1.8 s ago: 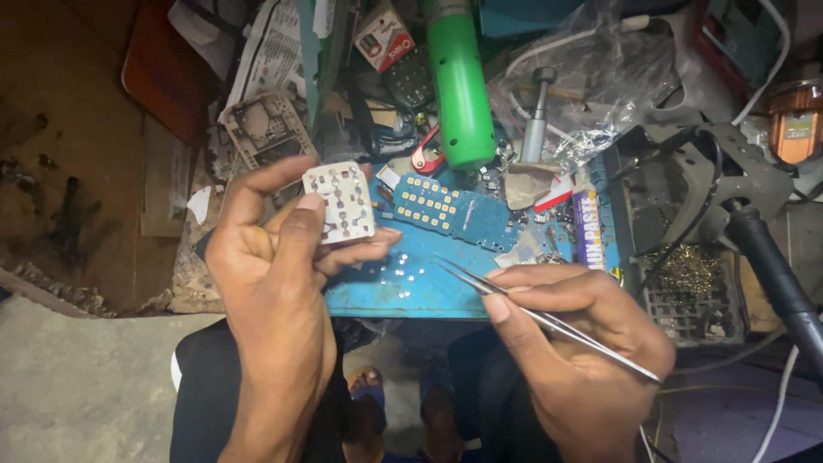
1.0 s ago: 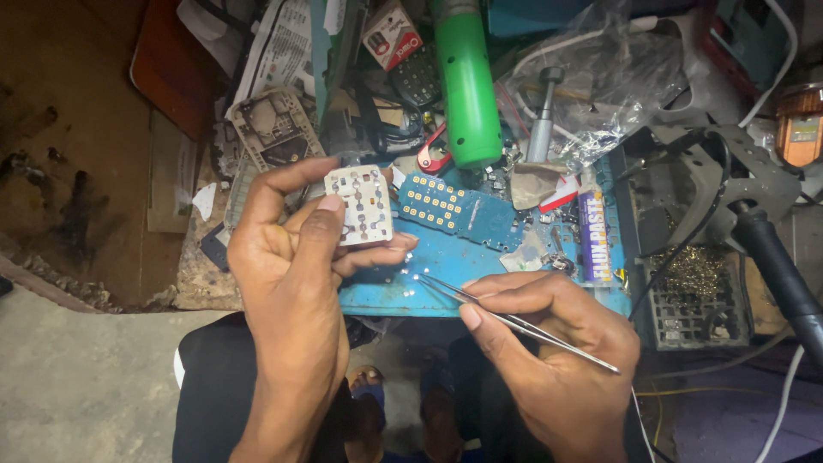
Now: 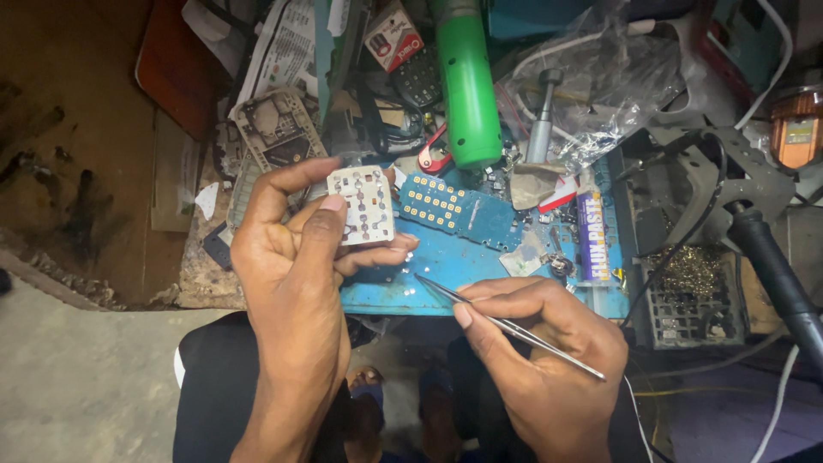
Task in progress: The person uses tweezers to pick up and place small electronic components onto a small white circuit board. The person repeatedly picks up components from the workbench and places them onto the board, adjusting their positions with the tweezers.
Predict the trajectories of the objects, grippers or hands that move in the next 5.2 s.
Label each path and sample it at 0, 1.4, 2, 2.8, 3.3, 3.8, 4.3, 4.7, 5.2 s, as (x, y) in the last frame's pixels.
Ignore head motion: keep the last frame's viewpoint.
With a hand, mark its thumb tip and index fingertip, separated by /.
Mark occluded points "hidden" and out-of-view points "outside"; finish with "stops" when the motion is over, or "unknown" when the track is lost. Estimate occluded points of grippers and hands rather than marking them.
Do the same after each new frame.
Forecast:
small white keypad circuit board: (361, 206) (367, 204) (369, 205) (370, 207) (370, 206) (379, 211) (474, 258) (490, 272) (493, 276)
metal tweezers: (511, 327) (516, 327) (511, 333) (511, 329) (510, 328) (546, 319) (598, 319) (596, 312) (597, 311)
tiny silver contact disc: (415, 275) (415, 275) (415, 275) (415, 275) (415, 274) (430, 273) (480, 256) (480, 254) hidden
left hand: (336, 199)/(340, 166) (344, 198)/(344, 170) (345, 201)/(345, 168) (344, 202)/(348, 171) (343, 202)/(346, 170) (353, 206)/(356, 178) (459, 249)/(464, 229) (476, 260)/(484, 246) (479, 260)/(489, 248)
right hand: (466, 312)/(480, 307) (472, 312)/(486, 305) (467, 319)/(482, 309) (469, 312)/(488, 308) (468, 309)/(484, 308) (505, 305)/(525, 303) (559, 300)/(575, 307) (561, 293)/(580, 300) (566, 285)/(579, 289)

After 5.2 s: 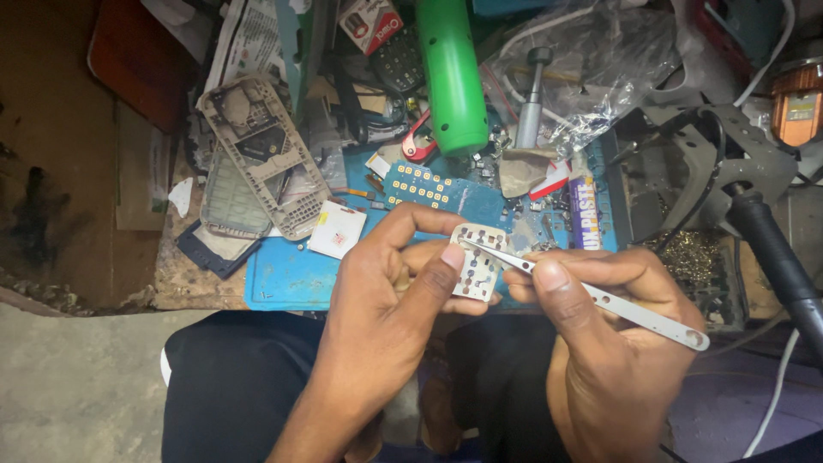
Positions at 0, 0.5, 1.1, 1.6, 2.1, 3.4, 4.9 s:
metal tweezers: (584, 292) (586, 295) (580, 313) stops
left hand: (460, 246)/(471, 233) (458, 247)/(466, 230) (448, 242)/(454, 218) (447, 245)/(456, 218) (449, 244)/(457, 218) (450, 244)/(459, 217) (453, 244)/(464, 224)
right hand: (551, 267)/(565, 270) (555, 267)/(564, 286) (528, 289)/(565, 296) (517, 289)/(548, 303) (520, 289)/(551, 303) stops

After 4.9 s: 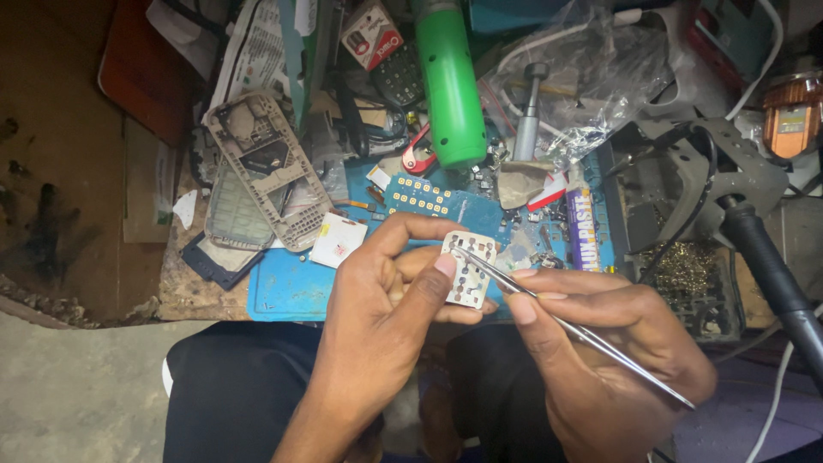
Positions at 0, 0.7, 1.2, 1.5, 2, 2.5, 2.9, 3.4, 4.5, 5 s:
metal tweezers: (575, 329) (572, 332) (570, 331) (575, 331) (573, 334) (572, 332) (573, 333) (572, 332) (580, 334) (596, 330)
right hand: (521, 297)/(549, 310) (520, 299)/(546, 312) (518, 299)/(545, 309) (525, 299)/(554, 306) (522, 302)/(549, 312) (522, 303)/(546, 314) (522, 302)/(549, 312) (522, 300)/(548, 314) (523, 295)/(557, 306) (542, 294)/(574, 304)

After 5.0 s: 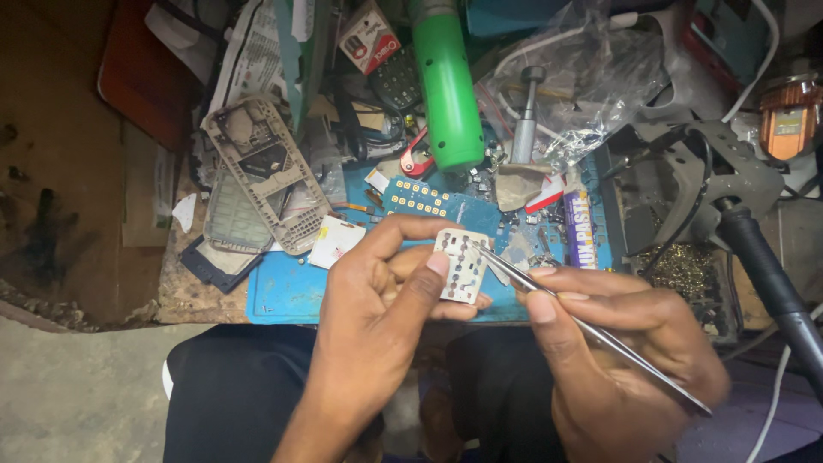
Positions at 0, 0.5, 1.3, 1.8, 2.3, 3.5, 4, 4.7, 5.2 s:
small white keypad circuit board: (459, 265) (458, 263) (459, 264) (455, 262) (455, 261) (459, 261) (463, 261) (317, 205) (318, 203)
metal tweezers: (593, 331) (581, 330) (602, 340) (597, 331) (600, 333) (584, 341) (586, 338) (519, 321) (512, 321)
left hand: (444, 255)/(459, 231) (442, 253)/(460, 229) (442, 256)/(463, 228) (439, 252)/(461, 220) (437, 253)/(457, 218) (443, 252)/(462, 224) (445, 252)/(467, 224) (291, 202)/(308, 164) (294, 200)/(299, 160)
right hand: (539, 294)/(571, 305) (531, 299)/(562, 310) (548, 298)/(584, 312) (548, 291)/(582, 305) (550, 293)/(583, 303) (535, 306)/(569, 314) (537, 303)/(567, 310) (468, 307)/(493, 301) (464, 311)/(478, 302)

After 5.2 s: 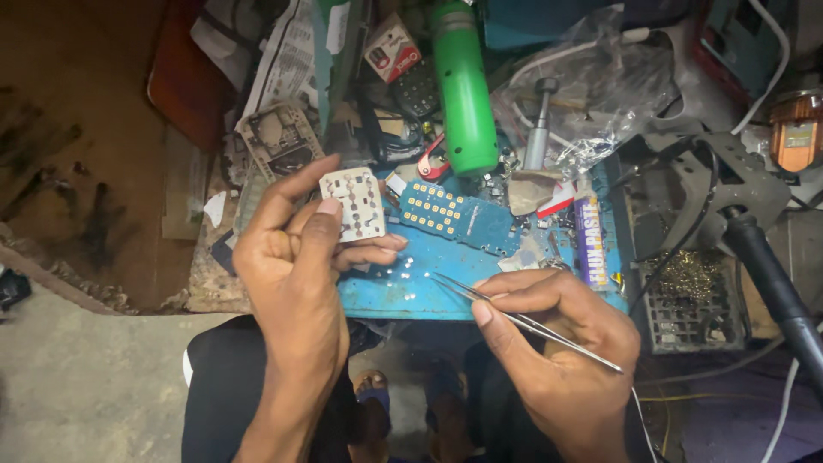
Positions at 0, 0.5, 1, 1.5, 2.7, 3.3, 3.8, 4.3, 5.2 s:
small white keypad circuit board: (352, 205) (363, 207) (374, 212) (376, 213) (380, 213) (382, 213) (378, 218) (372, 220) (375, 227)
metal tweezers: (529, 324) (518, 323) (520, 328) (522, 322) (517, 326) (521, 328) (511, 335) (508, 343) (507, 356)
left hand: (332, 201)/(337, 164) (341, 202)/(348, 168) (357, 208)/(355, 173) (357, 210)/(354, 177) (365, 209)/(361, 174) (364, 210)/(363, 174) (359, 215)/(360, 180) (353, 218)/(351, 181) (353, 224)/(356, 189)
right hand: (483, 312)/(497, 305) (473, 313)/(487, 306) (474, 306)/(492, 307) (478, 307)/(494, 302) (475, 308)/(494, 306) (479, 307)/(501, 308) (470, 313)/(486, 314) (465, 321)/(484, 320) (464, 333)/(481, 338)

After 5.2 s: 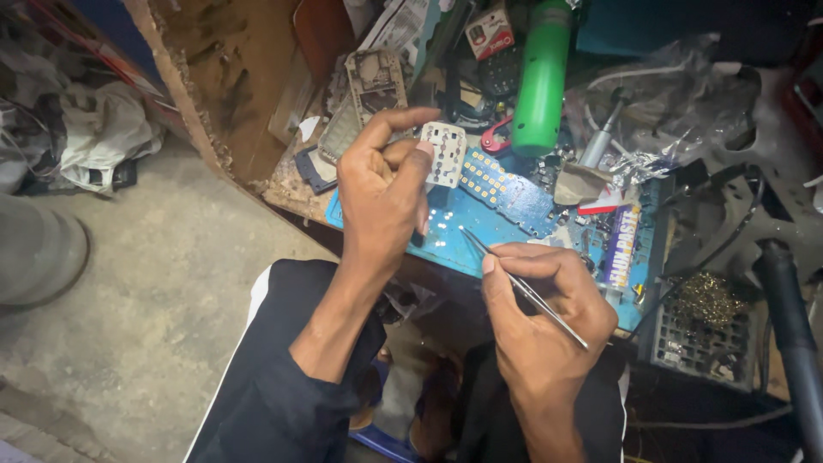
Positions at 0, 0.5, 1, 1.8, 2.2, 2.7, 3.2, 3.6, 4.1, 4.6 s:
small white keypad circuit board: (442, 154) (440, 154) (437, 153) (451, 160) (467, 180) stops
metal tweezers: (525, 288) (525, 287) (529, 285) (560, 284) (568, 269) (563, 261) (563, 261) (565, 260) (565, 256) (559, 256)
left hand: (427, 145)/(436, 120) (425, 144)/(435, 118) (423, 144)/(432, 120) (436, 152)/(448, 126) (454, 173)/(466, 138) (456, 171)/(470, 131) (457, 171)/(472, 129) (456, 171)/(468, 128) (454, 171)/(461, 129) (451, 169)/(461, 128)
right hand: (492, 262)/(506, 266) (491, 264)/(506, 266) (494, 261)/(511, 261) (517, 264)/(546, 263) (529, 256)/(559, 254) (525, 247)/(550, 244) (524, 250)/(551, 242) (526, 251)/(549, 243) (535, 243)/(559, 237) (530, 238)/(548, 240)

